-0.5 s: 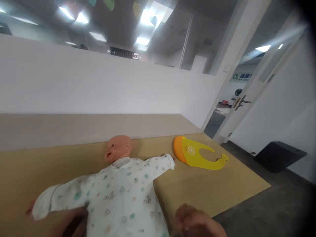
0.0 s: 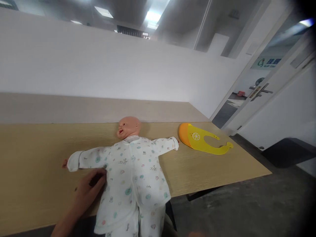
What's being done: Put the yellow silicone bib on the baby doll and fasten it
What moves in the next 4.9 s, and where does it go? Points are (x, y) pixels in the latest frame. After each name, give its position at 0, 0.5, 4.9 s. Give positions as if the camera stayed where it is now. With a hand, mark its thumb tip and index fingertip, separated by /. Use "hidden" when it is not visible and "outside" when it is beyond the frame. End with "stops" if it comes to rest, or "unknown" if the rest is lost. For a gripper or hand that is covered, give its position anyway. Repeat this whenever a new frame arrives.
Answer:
baby doll in white patterned pajamas: (132, 179) (132, 179) (135, 137)
left hand: (106, 175)/(106, 174) (105, 176)/(106, 175) (120, 136)/(129, 135)

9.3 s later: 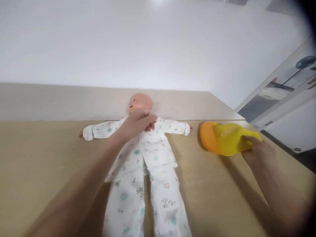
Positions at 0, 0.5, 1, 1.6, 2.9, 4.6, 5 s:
yellow silicone bib with orange pocket: (205, 127) (166, 95) (145, 109) (151, 112) (138, 122) (136, 130) (137, 131)
left hand: (157, 117)/(153, 128) (134, 87)/(137, 97) (97, 72)/(118, 82) (122, 108)/(129, 94) (124, 106)/(126, 108) (122, 114)/(128, 114) unknown

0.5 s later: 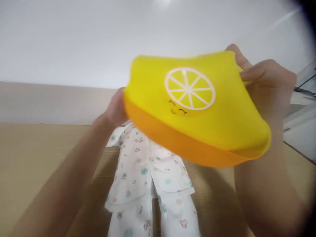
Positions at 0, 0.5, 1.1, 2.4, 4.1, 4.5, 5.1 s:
yellow silicone bib with orange pocket: (194, 105) (159, 121) (162, 121) (145, 129) (142, 138) (144, 139) (145, 139)
left hand: (143, 91)/(146, 102) (101, 72)/(125, 84) (128, 115)/(137, 98) (130, 110)/(132, 112) (128, 118)/(133, 119) unknown
right hand: (233, 81)/(231, 53) (176, 80)/(177, 63) (171, 89)/(170, 76) (167, 104)/(161, 94) (156, 115)/(157, 113) (156, 118)/(154, 116) (158, 116)/(154, 111)

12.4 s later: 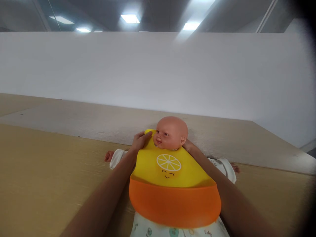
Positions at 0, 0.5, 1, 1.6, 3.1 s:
left hand: (154, 133)/(152, 135) (152, 133)/(151, 134) (151, 132)/(152, 134) (152, 133)/(153, 134) (154, 136)/(154, 142)
right hand: (175, 132)/(165, 133) (171, 130)/(163, 131) (167, 126)/(161, 127) (167, 125)/(161, 125) (169, 128)/(162, 128)

